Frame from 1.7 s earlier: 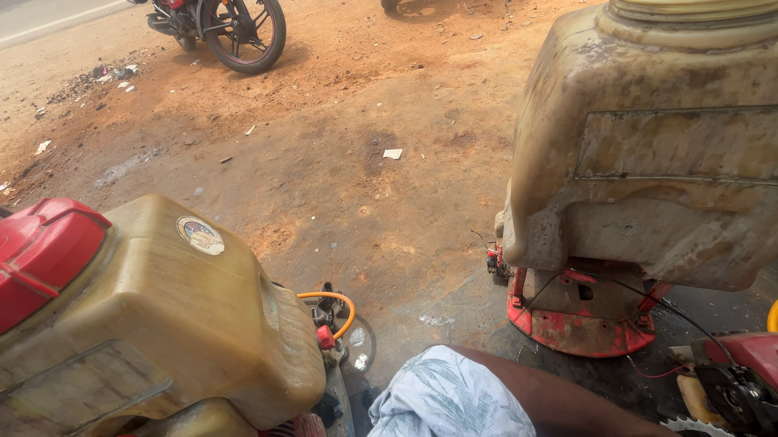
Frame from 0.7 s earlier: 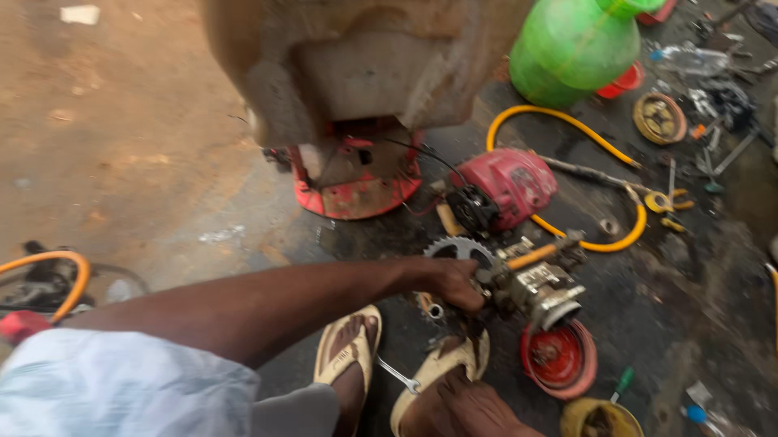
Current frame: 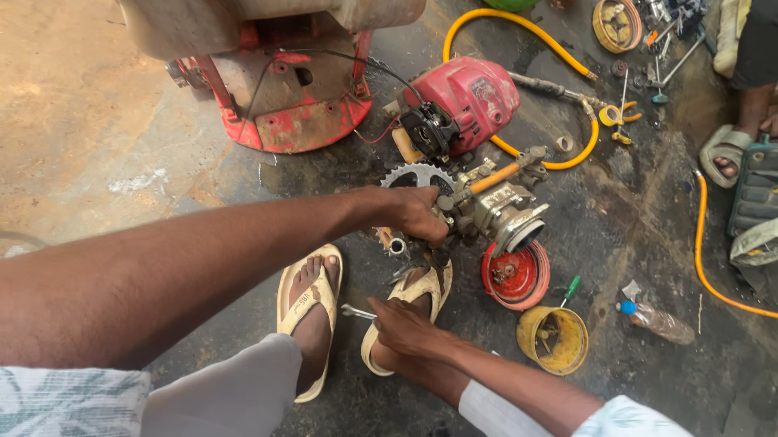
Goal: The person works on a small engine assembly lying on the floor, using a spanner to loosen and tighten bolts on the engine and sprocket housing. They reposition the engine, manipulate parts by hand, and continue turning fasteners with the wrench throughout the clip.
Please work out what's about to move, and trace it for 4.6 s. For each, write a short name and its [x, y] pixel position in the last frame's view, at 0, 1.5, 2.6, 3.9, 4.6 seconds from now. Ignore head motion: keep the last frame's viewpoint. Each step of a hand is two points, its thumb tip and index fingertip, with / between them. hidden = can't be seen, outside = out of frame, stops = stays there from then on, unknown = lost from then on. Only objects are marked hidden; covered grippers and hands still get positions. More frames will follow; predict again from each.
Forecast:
silver open-ended spanner: [362, 314] [464, 255] [443, 268] [449, 267] [473, 243]
right hand: [381, 331]/[375, 311] [474, 258]/[460, 253] [448, 280]/[444, 272] [454, 282]/[445, 263] [496, 248]/[501, 241]

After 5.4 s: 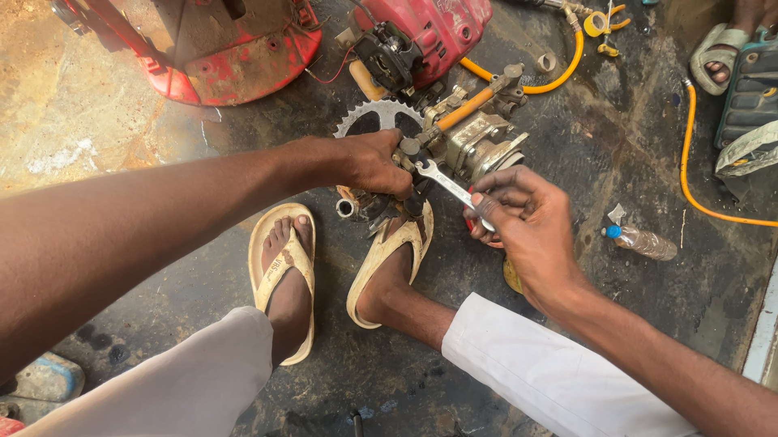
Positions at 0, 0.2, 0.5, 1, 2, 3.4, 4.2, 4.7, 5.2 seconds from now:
silver open-ended spanner: [453, 189] [446, 199] [433, 214] [430, 215] [443, 197] [469, 170] [422, 213] [455, 187] [430, 220]
right hand: [474, 202]/[474, 191] [461, 212]/[461, 202] [439, 229]/[440, 220] [441, 229]/[441, 222] [460, 212]/[458, 194] [491, 174]/[506, 159] [421, 235]/[413, 222] [473, 208]/[459, 189] [439, 242]/[430, 219]

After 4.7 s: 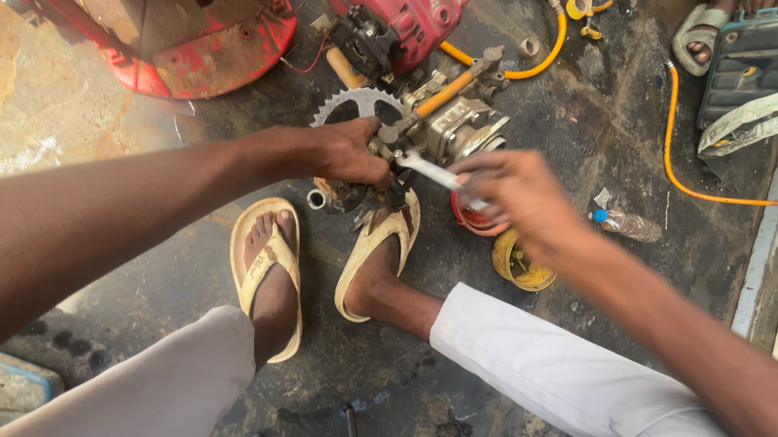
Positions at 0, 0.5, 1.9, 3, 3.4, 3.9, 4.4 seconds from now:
silver open-ended spanner: [439, 176] [415, 211] [448, 212] [314, 246] stops
left hand: [385, 182]/[376, 149] [385, 183]/[370, 147] [392, 183]/[376, 152] stops
right hand: [457, 197]/[443, 179] [424, 233]/[414, 209] [460, 228]/[460, 218] [414, 164]/[419, 150] stops

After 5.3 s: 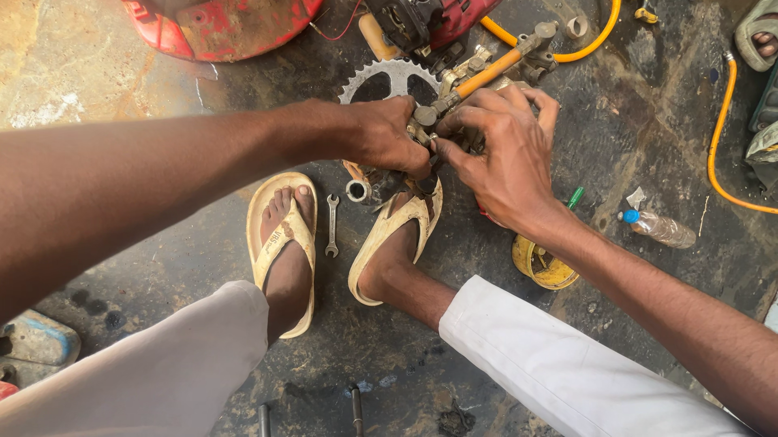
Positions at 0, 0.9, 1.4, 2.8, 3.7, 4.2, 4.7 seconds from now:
left hand: [420, 173]/[399, 134] [421, 188]/[401, 136] [425, 189]/[401, 128] [419, 186]/[404, 139] stops

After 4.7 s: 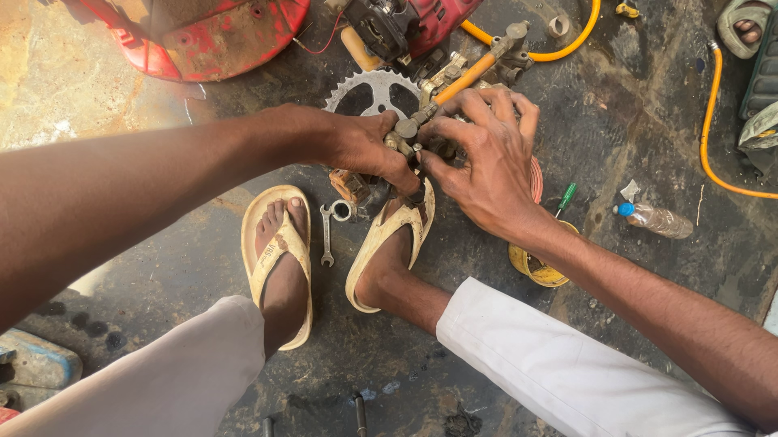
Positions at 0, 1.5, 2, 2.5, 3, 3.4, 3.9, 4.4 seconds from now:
left hand: [406, 193]/[388, 138] [409, 181]/[395, 146] [407, 184]/[393, 149] [406, 183]/[390, 150] [404, 184]/[393, 148] [405, 182]/[396, 151] [406, 184]/[400, 155] [405, 183]/[399, 157]

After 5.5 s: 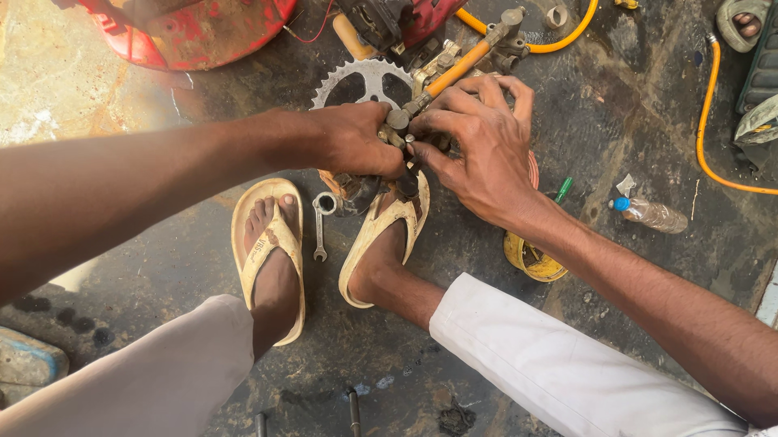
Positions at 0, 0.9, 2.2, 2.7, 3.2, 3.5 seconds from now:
metal pump assembly with sprocket: [418, 120] [440, 118] [426, 121] [409, 123] [401, 115] [404, 112]
brass valve with black and orange hoses: [397, 119] [403, 88] [403, 89] [370, 67] [373, 24] [373, 24]
small metal bolt: [410, 138] [507, 38] hidden hidden hidden hidden
left hand: [399, 176]/[387, 147] [402, 110]/[395, 68] [383, 137]/[420, 53] [327, 22]/[346, 8] [354, 220]/[360, 174] [369, 164]/[378, 95]
right hand: [412, 153]/[417, 132] [503, 63]/[510, 50] [492, 154]/[463, 73] [458, 148]/[466, 74] [444, 148]/[466, 71] [446, 139]/[480, 77]

